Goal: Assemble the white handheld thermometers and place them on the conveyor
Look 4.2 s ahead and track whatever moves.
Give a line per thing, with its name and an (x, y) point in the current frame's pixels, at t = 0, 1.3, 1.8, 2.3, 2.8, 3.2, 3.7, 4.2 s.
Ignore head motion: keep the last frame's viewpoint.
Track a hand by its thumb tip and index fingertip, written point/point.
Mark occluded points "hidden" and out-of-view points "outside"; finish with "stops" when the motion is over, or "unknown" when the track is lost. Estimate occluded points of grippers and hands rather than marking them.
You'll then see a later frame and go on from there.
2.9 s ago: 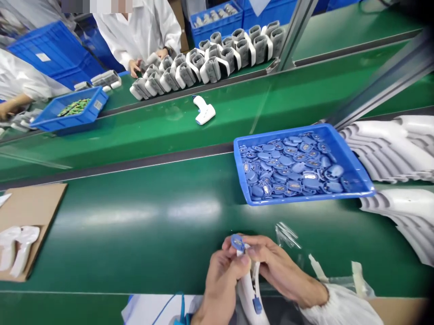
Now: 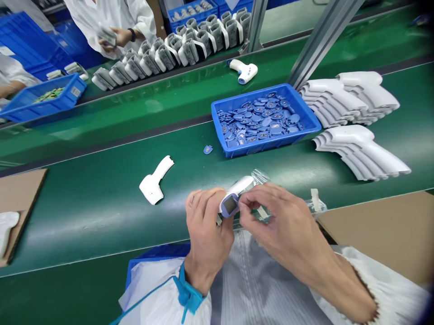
white thermometer body with blue display and wiring: (236, 197) (228, 205) (224, 195) (230, 196) (228, 201) (227, 205) (228, 205) (236, 194)
white thermometer shell half: (155, 181) (155, 181) (155, 181) (155, 180) (154, 182) (154, 182) (147, 178) (201, 197)
left hand: (227, 203)/(231, 199) (235, 207)/(224, 190) (223, 194)/(216, 178) (164, 189)/(145, 186) (220, 200)/(227, 201) (204, 187)/(200, 184) (150, 194)/(131, 193) (178, 196)/(169, 179)
right hand: (249, 203)/(244, 211) (243, 219)/(238, 227) (229, 211)/(223, 211) (238, 202)/(233, 214) (229, 206)/(239, 227) (237, 207)/(245, 230) (239, 208)/(249, 234) (248, 193)/(242, 224)

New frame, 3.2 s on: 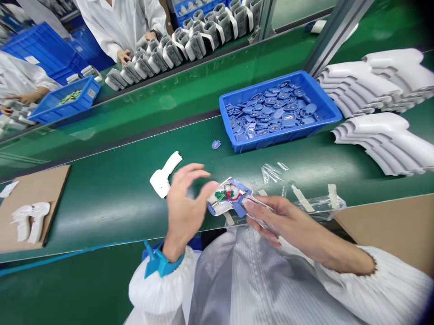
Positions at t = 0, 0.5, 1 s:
white thermometer body with blue display and wiring: (236, 199) (237, 198) (245, 188)
white thermometer shell half: (164, 175) (157, 172) (210, 190)
left hand: (212, 181)/(208, 178) (161, 188)/(143, 187) (187, 190)/(178, 173)
right hand: (246, 200)/(255, 224) (248, 201)/(258, 228) (258, 186)/(251, 217)

